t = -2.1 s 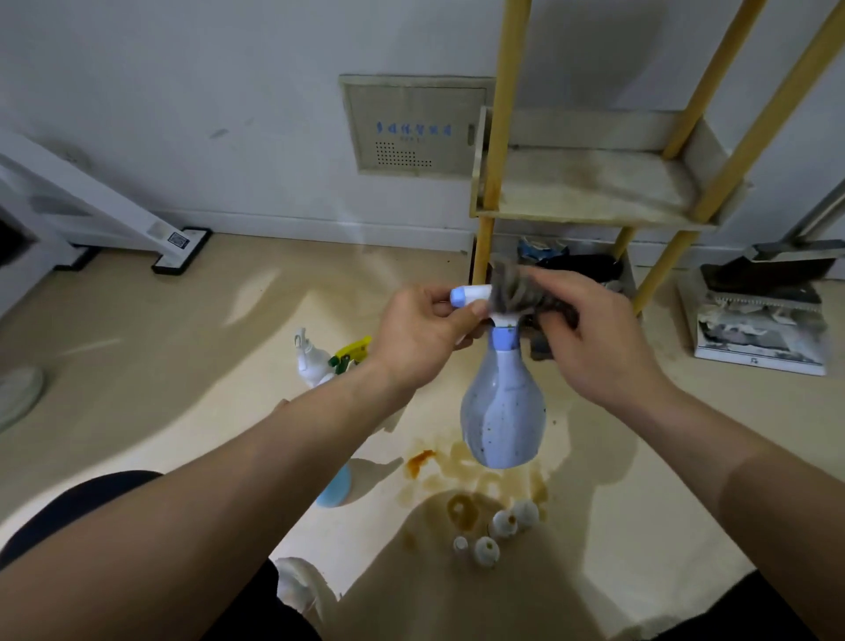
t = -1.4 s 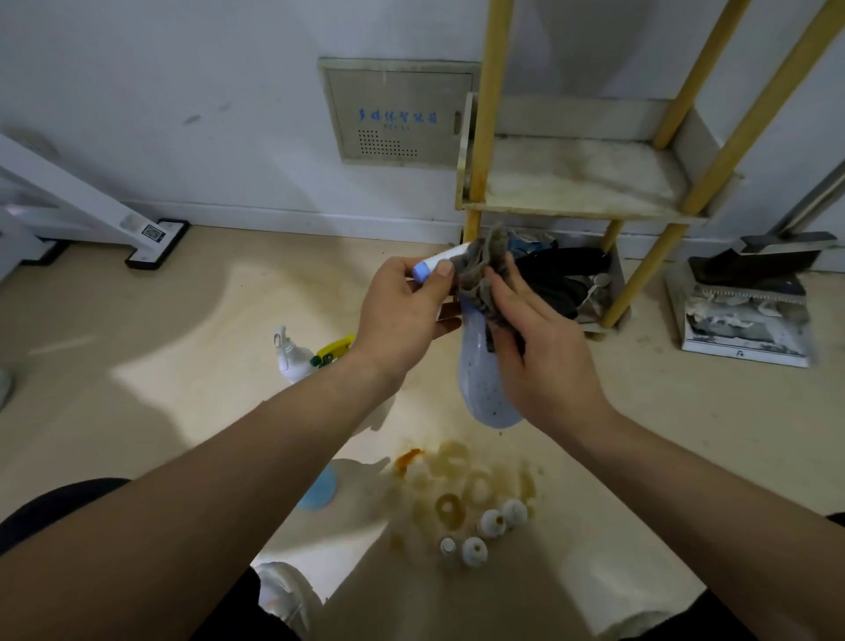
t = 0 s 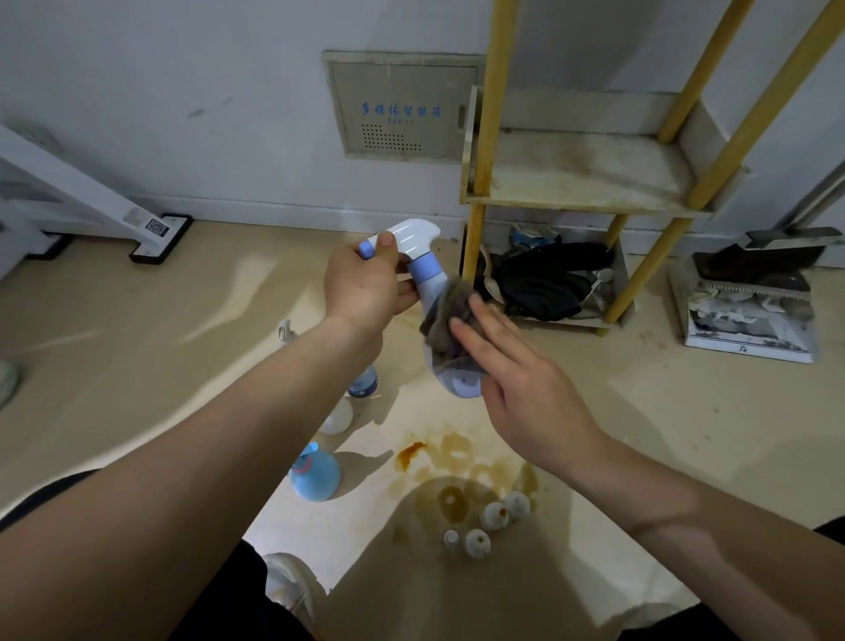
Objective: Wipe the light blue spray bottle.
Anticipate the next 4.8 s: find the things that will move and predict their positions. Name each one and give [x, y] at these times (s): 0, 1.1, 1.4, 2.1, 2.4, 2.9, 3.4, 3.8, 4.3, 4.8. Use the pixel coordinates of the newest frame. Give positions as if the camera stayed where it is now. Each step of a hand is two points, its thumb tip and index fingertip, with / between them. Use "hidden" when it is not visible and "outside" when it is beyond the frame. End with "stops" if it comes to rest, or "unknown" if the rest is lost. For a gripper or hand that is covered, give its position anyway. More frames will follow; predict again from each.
light blue spray bottle: [444, 317] [496, 346] [490, 316] [477, 280] [478, 281] [462, 265] [474, 283] [506, 298] [488, 275] [466, 296]
gray-brown cleaning rag: [450, 324] [529, 310] [508, 268] [494, 280] [511, 282] [512, 293] [474, 266] [517, 231] [514, 273] [496, 283]
left hand: [383, 239]/[403, 248] [503, 316]/[497, 324] [479, 286]/[491, 311] [450, 295]/[458, 270] [470, 294]/[461, 271] [500, 299]/[462, 264] [486, 325]/[482, 267] [511, 346]/[499, 274] [466, 295]/[477, 278] [478, 291]/[450, 272]
right hand: [489, 368]/[459, 317] [500, 289]/[493, 275] [508, 273]/[495, 243] [505, 308]/[504, 243] [520, 310]/[514, 252] [515, 300]/[518, 250] [505, 310]/[471, 268] [542, 281]/[518, 227] [530, 308]/[511, 252] [517, 313]/[502, 254]

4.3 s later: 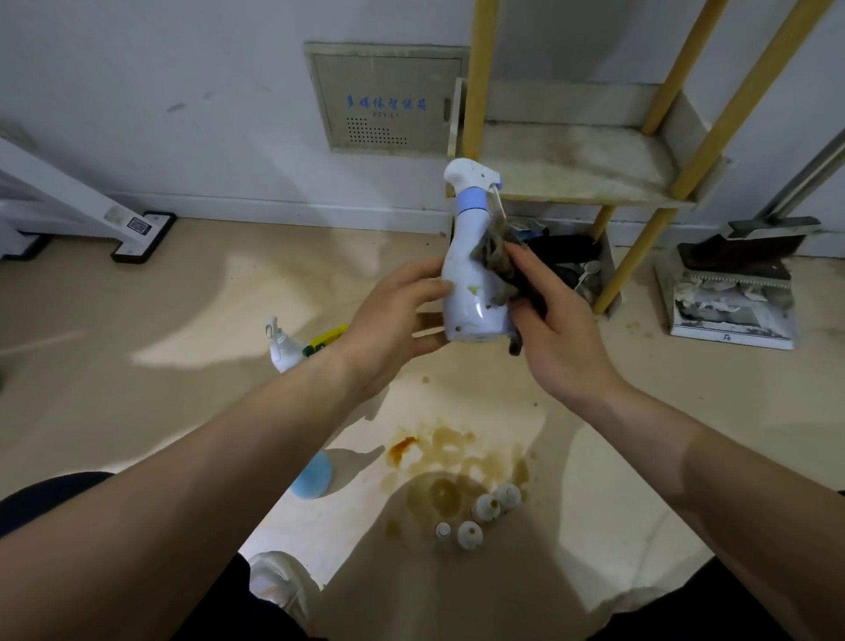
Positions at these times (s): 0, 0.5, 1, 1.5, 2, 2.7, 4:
light blue spray bottle: [474, 267] [452, 288] [465, 276] [458, 267] [480, 291] [454, 310] [460, 339]
gray-brown cleaning rag: [499, 264] [481, 275] [513, 296] [487, 261] [473, 258] [500, 298] [450, 270]
left hand: [452, 287]/[463, 270] [463, 282]/[436, 265] [470, 301]/[448, 264] [474, 306]/[445, 253] [486, 324]/[467, 276] [462, 280]/[470, 280] [445, 304]/[469, 267]
right hand: [516, 299]/[496, 243] [503, 304]/[486, 245] [511, 292]/[490, 254] [508, 293]/[495, 239] [515, 292]/[481, 260] [505, 294]/[492, 257] [481, 298]/[458, 265]

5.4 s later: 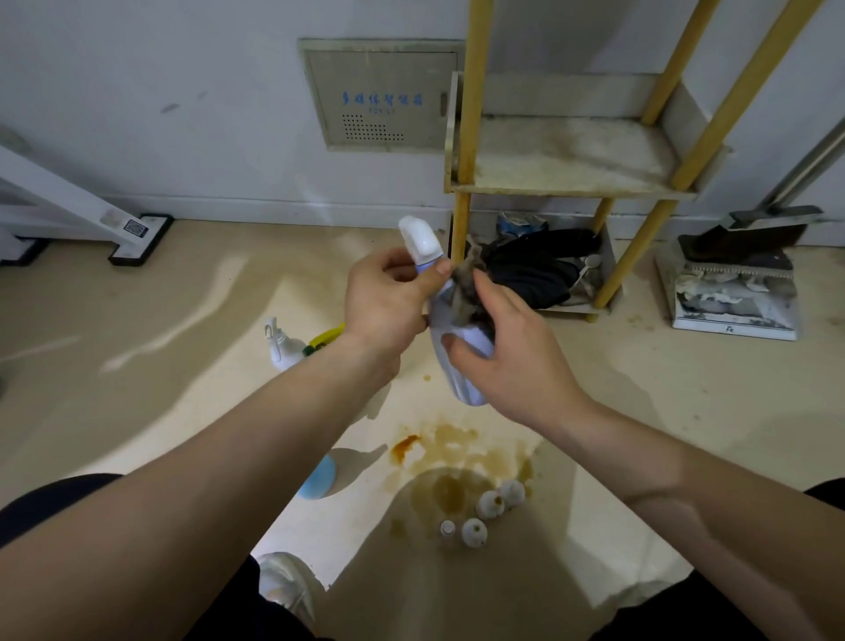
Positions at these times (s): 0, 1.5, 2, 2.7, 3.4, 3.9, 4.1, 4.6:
light blue spray bottle: [452, 324] [468, 262] [443, 263] [463, 276] [441, 265] [459, 274] [476, 295] [475, 325]
gray-brown cleaning rag: [466, 293] [507, 252] [481, 266] [508, 301] [462, 270] [457, 268] [492, 246] [476, 249]
left hand: [447, 264]/[437, 262] [430, 279]/[448, 271] [467, 286]/[437, 258] [495, 316]/[460, 253] [470, 322]/[456, 267] [478, 321]/[468, 277] [484, 325]/[458, 280] [470, 291]/[430, 243]
right hand: [447, 332]/[468, 263] [520, 279]/[513, 230] [499, 292]/[483, 248] [515, 282]/[499, 247] [484, 312]/[456, 277] [493, 303]/[461, 273] [518, 277]/[493, 246] [503, 280]/[474, 249]

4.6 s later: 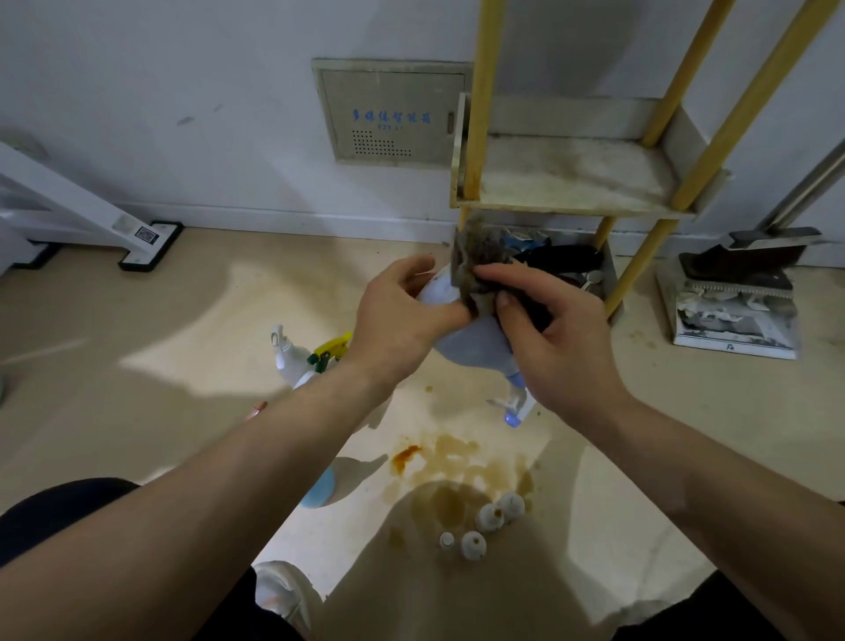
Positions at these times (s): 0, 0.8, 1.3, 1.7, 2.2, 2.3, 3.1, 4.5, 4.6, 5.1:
light blue spray bottle: [478, 337] [461, 349] [459, 333] [446, 356] [445, 352] [454, 364] [483, 340] [488, 321] [485, 324] [459, 335]
gray-brown cleaning rag: [481, 264] [518, 306] [515, 315] [458, 274] [469, 285] [462, 286] [522, 313] [527, 282] [526, 296] [481, 278]
left hand: [474, 304]/[436, 257] [490, 314]/[451, 260] [478, 314]/[466, 273] [485, 339]/[472, 298] [481, 331]/[473, 300] [485, 333]/[478, 307] [479, 325]/[467, 284] [441, 284]/[471, 292] [452, 288]/[473, 283] [479, 310]/[468, 289]
right hand: [506, 295]/[479, 265] [471, 339]/[489, 262] [503, 291]/[497, 249] [484, 309]/[455, 273] [496, 313]/[464, 278] [493, 309]/[458, 280] [528, 294]/[518, 255] [532, 285]/[541, 239] [530, 287]/[537, 241] [492, 314]/[480, 265]

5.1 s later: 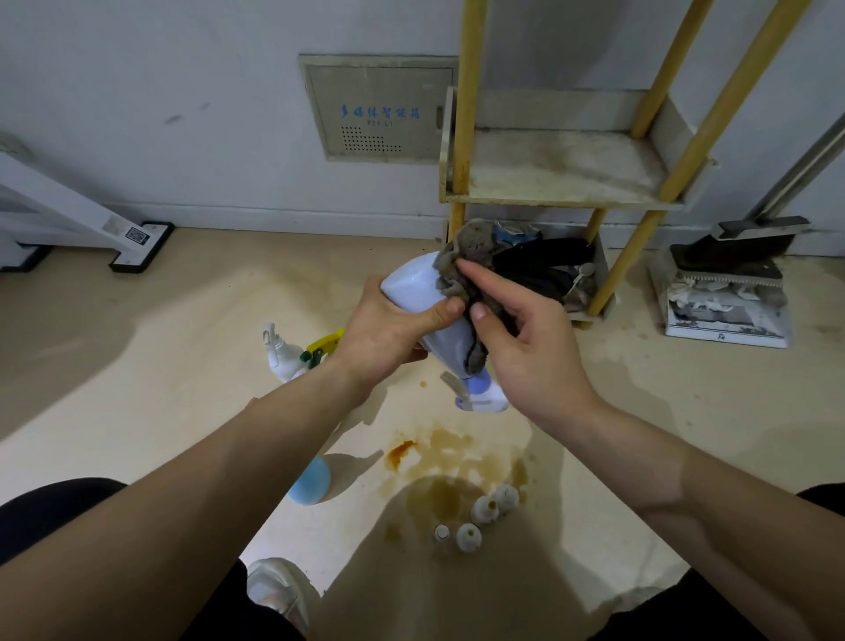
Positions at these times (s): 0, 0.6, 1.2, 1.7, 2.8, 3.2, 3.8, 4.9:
light blue spray bottle: [446, 328] [459, 322] [453, 294] [456, 343] [426, 304] [447, 335] [444, 330] [441, 348]
gray-brown cleaning rag: [467, 271] [509, 293] [507, 321] [512, 390] [472, 287] [479, 322] [483, 323] [461, 312]
left hand: [465, 303]/[455, 282] [448, 285]/[436, 273] [468, 321]/[445, 266] [468, 374]/[493, 314] [401, 268]/[402, 266] [430, 275]/[424, 277] [425, 266]/[448, 278] [435, 297]/[433, 289]
right hand: [479, 307]/[466, 258] [518, 287]/[520, 240] [517, 269]/[502, 243] [444, 349]/[460, 329] [436, 354]/[459, 284] [478, 309]/[456, 280] [441, 346]/[448, 287] [446, 330]/[450, 280]

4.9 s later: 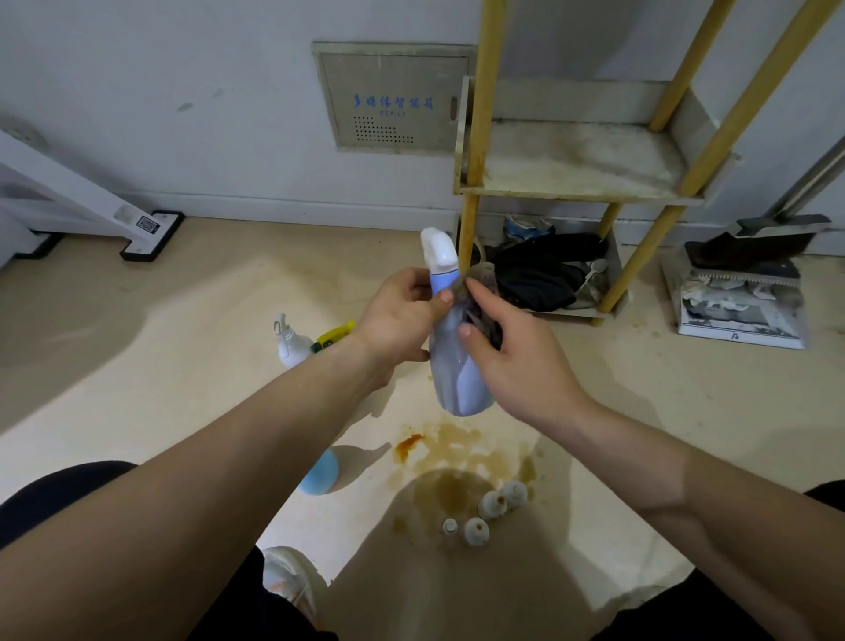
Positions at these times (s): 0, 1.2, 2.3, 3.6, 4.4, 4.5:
light blue spray bottle: [456, 341] [431, 301] [467, 337] [382, 384] [331, 449] [337, 447]
gray-brown cleaning rag: [478, 304] [482, 351] [501, 313] [412, 364] [399, 429] [397, 434]
left hand: [451, 289]/[449, 281] [400, 253]/[400, 248] [453, 300]/[458, 293] [382, 338]/[370, 328] [346, 420]/[335, 372] [346, 422]/[334, 399]
right hand: [462, 322]/[466, 272] [479, 335]/[484, 289] [472, 319]/[476, 275] [400, 340]/[371, 327] [329, 415]/[347, 404] [319, 418]/[342, 406]

